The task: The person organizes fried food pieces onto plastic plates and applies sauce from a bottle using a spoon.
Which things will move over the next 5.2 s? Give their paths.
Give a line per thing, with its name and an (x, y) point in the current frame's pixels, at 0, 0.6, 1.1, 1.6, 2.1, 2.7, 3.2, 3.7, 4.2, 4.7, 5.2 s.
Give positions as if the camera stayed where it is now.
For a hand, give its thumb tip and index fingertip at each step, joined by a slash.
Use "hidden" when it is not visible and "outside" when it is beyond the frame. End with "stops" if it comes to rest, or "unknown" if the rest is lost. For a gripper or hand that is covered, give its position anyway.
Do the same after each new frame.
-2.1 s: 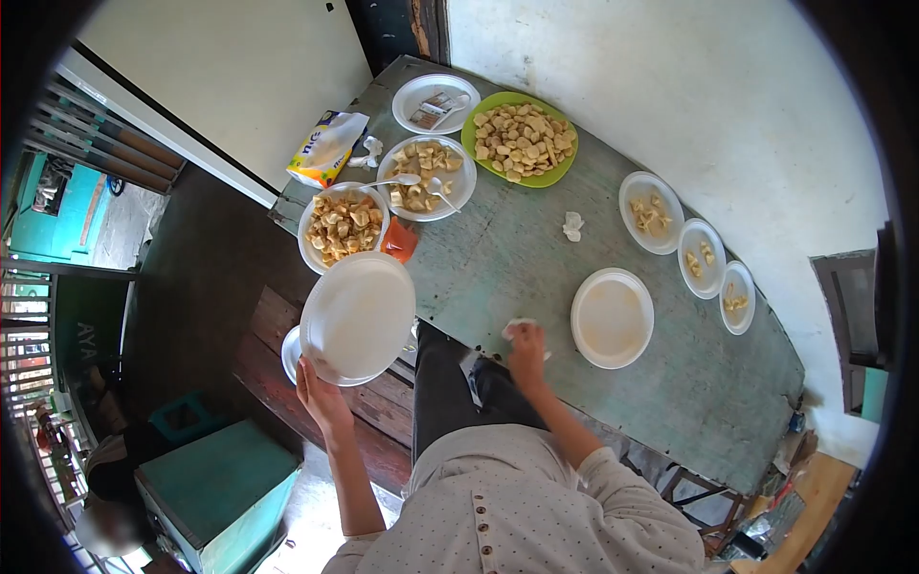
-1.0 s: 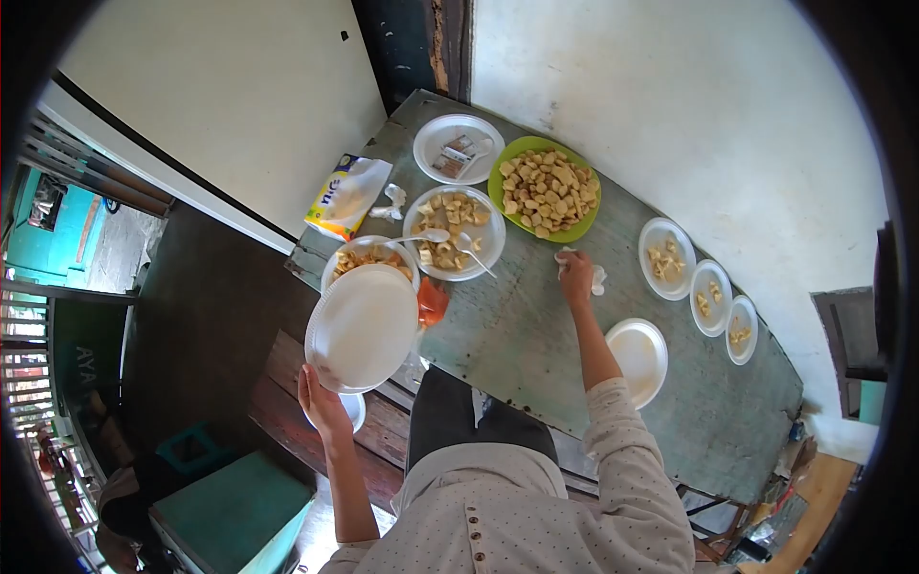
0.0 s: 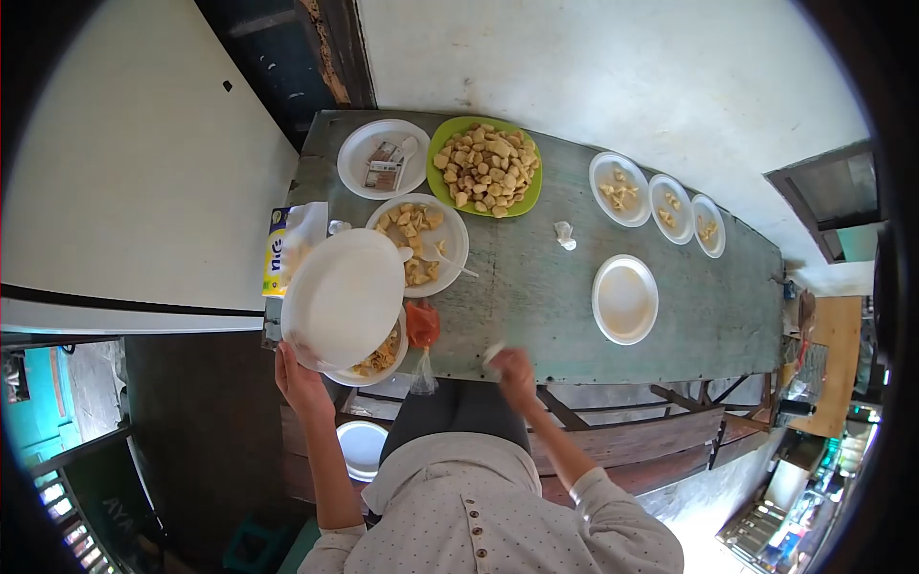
large white plastic plate: (343, 300) (331, 312) (348, 307) (261, 332) (230, 390) (289, 299) (475, 311) (568, 297) (561, 292) (558, 271) (558, 291)
soiled crumpled tissue: (494, 352) (465, 380) (527, 342) (440, 283) (321, 195) (317, 172) stops
small white crumpled tissue: (564, 235) (564, 235) (564, 235) (564, 235) (564, 235) (566, 235) (579, 239) (580, 281) (581, 287) (563, 225) (559, 264)
left hand: (282, 345)/(288, 330) (274, 362)/(280, 344) (285, 353)/(291, 337) (227, 396)/(231, 379) (216, 453)/(217, 435) (235, 369)/(244, 348) (421, 364)/(421, 341) (525, 312)/(521, 297) (531, 287)/(527, 269) (553, 279)/(553, 266) (527, 275)/(545, 285)
right hand: (504, 365)/(493, 363) (482, 386)/(469, 385) (532, 357)/(523, 349) (436, 282)/(423, 262) (321, 182)/(311, 178) (573, 236)/(574, 224) (591, 242)/(581, 235) (597, 290)/(592, 273) (582, 278)/(587, 261) (580, 246)/(578, 227) (580, 280)/(578, 261)

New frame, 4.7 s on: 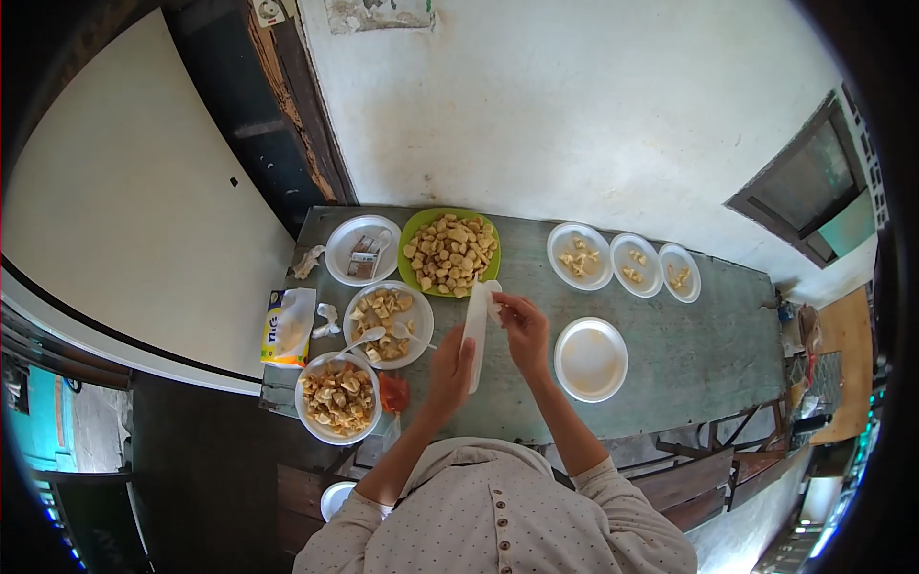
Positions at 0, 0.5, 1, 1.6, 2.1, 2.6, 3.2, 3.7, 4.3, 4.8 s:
large white plastic plate: (475, 333) (479, 350) (490, 338) (467, 331) (466, 319) (466, 363) (455, 370) (467, 372) (466, 371) (475, 364)
small white crumpled tissue: (494, 296) (488, 329) (467, 372) (474, 382) (465, 378) (478, 328) (487, 348) (470, 362) (487, 335) (444, 364)
left hand: (467, 339)/(474, 329) (446, 337)/(471, 346) (451, 340)/(464, 340) (425, 335)/(422, 325) (430, 338)/(437, 324) (448, 370)/(458, 366) (426, 363)/(436, 354) (435, 366)/(442, 356) (431, 366)/(435, 356) (437, 361)/(444, 350)
right hand: (502, 311)/(497, 295) (499, 339)/(490, 322) (474, 390)/(458, 368) (494, 398)/(477, 382) (484, 396)/(466, 384) (483, 342)/(473, 332) (477, 339)/(469, 332) (481, 357)/(466, 349) (496, 351)/(481, 330) (475, 374)/(451, 365)

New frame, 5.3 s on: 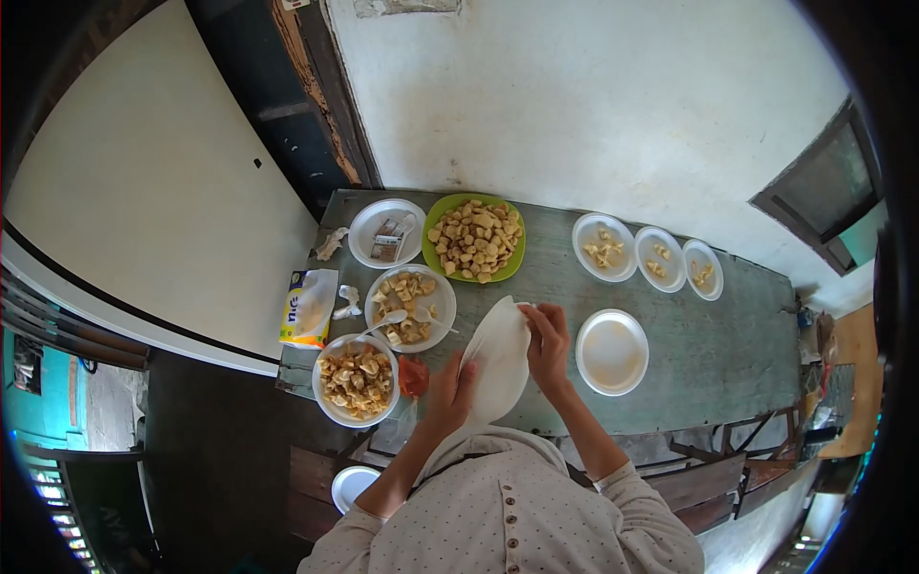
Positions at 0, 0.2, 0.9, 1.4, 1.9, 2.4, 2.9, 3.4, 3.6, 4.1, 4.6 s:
large white plastic plate: (494, 360) (500, 347) (494, 331) (503, 349) (502, 355) (493, 335) (486, 331) (478, 330) (474, 330) (476, 330) (496, 341)
small white crumpled tissue: (523, 307) (545, 301) (492, 332) (526, 295) (533, 299) (461, 351) (465, 370) (483, 365) (501, 358) (533, 327) (518, 314)
left hand: (470, 363)/(474, 358) (463, 357)/(468, 354) (468, 341)/(473, 325) (480, 364)/(480, 343) (471, 350)/(479, 342) (440, 344)/(462, 331) (427, 334)/(455, 320) (414, 333)/(442, 318) (411, 334)/(438, 319) (416, 335)/(443, 319) (459, 349)/(467, 335)
right hand: (533, 326)/(523, 307) (552, 309)/(544, 298) (511, 342)/(496, 329) (535, 314)/(525, 298) (541, 303)/(532, 297) (480, 372)/(464, 355) (487, 373)/(469, 365) (506, 368)/(492, 356) (516, 365)/(502, 353) (544, 337)/(533, 326) (518, 322)/(515, 305)

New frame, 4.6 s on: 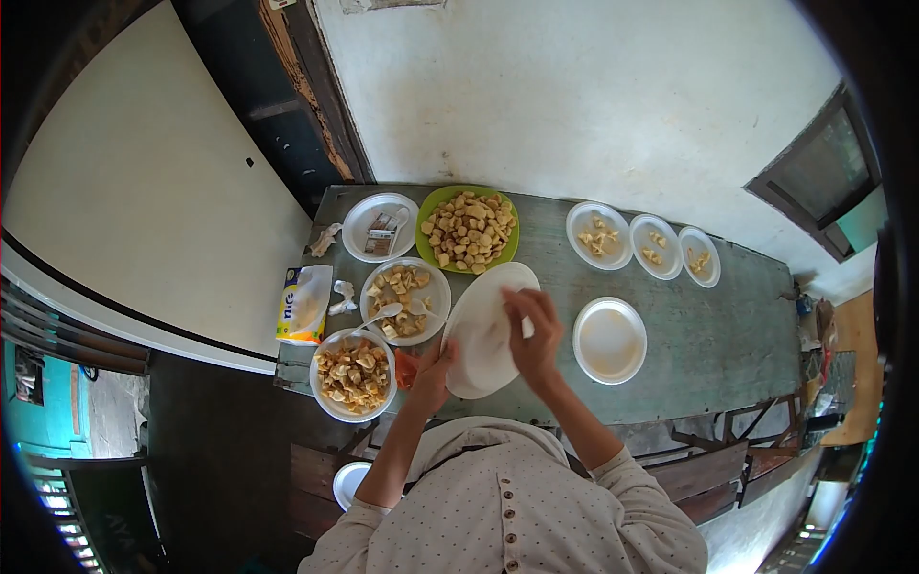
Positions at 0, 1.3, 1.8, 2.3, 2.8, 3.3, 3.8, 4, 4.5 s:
large white plastic plate: (490, 330) (482, 315) (483, 330) (480, 336) (492, 316) (508, 360) (501, 363) stops
small white crumpled tissue: (510, 301) (536, 295) (532, 279) (530, 289) (546, 364) (622, 363) (599, 356) (595, 359) (529, 328)
left hand: (452, 339)/(460, 325) (440, 354)/(448, 334) (443, 344)/(449, 330) (441, 362)/(447, 343) (467, 348)/(472, 331) (509, 409)/(525, 391) (495, 417)/(498, 398) (479, 410)/(481, 396) (477, 408)/(479, 397)
right hand: (511, 310)/(507, 292) (539, 287)/(534, 280) (537, 287)/(531, 281) (535, 298)/(526, 290) (549, 359)/(543, 354) (620, 361)/(618, 355) (602, 357)/(603, 346) (602, 361)/(601, 348) (613, 367)/(626, 354)

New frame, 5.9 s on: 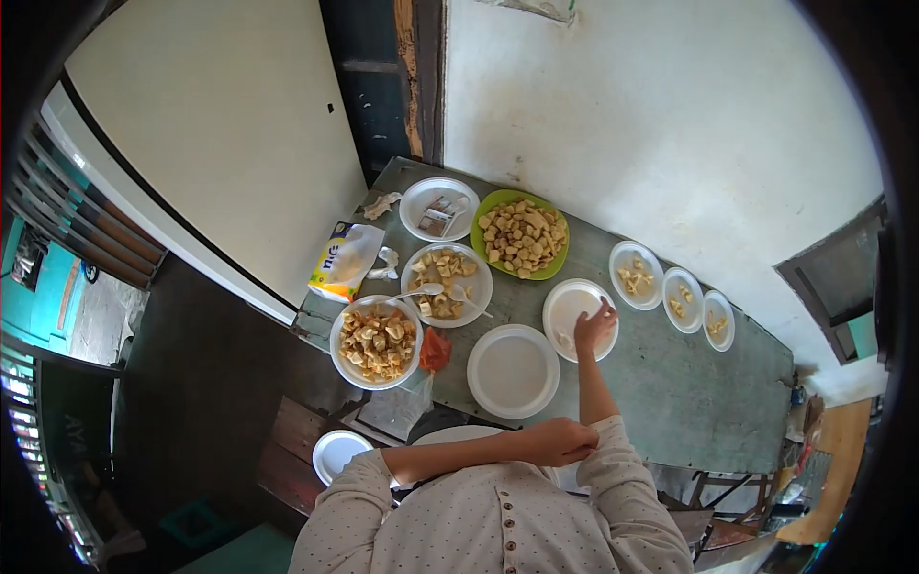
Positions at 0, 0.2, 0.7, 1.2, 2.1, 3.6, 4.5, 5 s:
plastic bag of red sauce: (435, 350) (435, 350) (432, 351) (447, 361) (538, 383) (515, 381) (510, 376) (510, 375)
left hand: (590, 454)/(584, 449) (589, 478)/(581, 476) (470, 424)/(463, 425) (446, 388)/(420, 359) (525, 446)/(529, 424) (480, 400)/(475, 395) (479, 400)/(474, 395) unknown
right hand: (588, 316)/(604, 298) (594, 322)/(611, 308) (444, 347)/(449, 335) (452, 367)/(454, 360) (536, 386)/(541, 370) (513, 388)/(517, 371) (504, 381)/(509, 366) (506, 381)/(512, 366)

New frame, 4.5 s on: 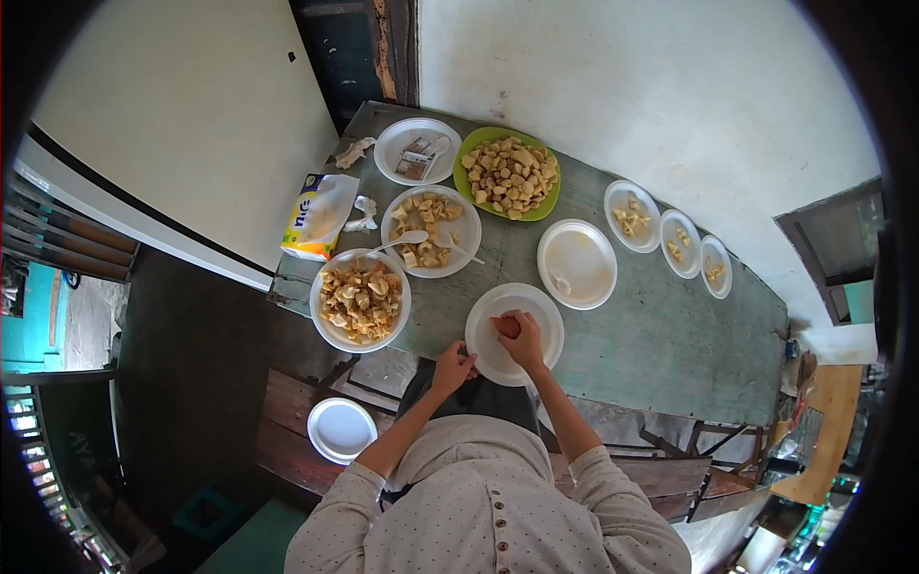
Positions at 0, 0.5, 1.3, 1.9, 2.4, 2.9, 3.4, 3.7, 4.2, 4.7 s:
plastic bag of red sauce: (507, 327) (507, 326) (505, 326) (528, 332) (524, 332) (524, 333) (538, 335) stops
right hand: (501, 333)/(505, 316) (503, 333)/(508, 317) (502, 333)/(508, 318) (522, 339)/(529, 324) (519, 340)/(526, 326) (520, 339)/(526, 326) (533, 341)/(539, 328) stops

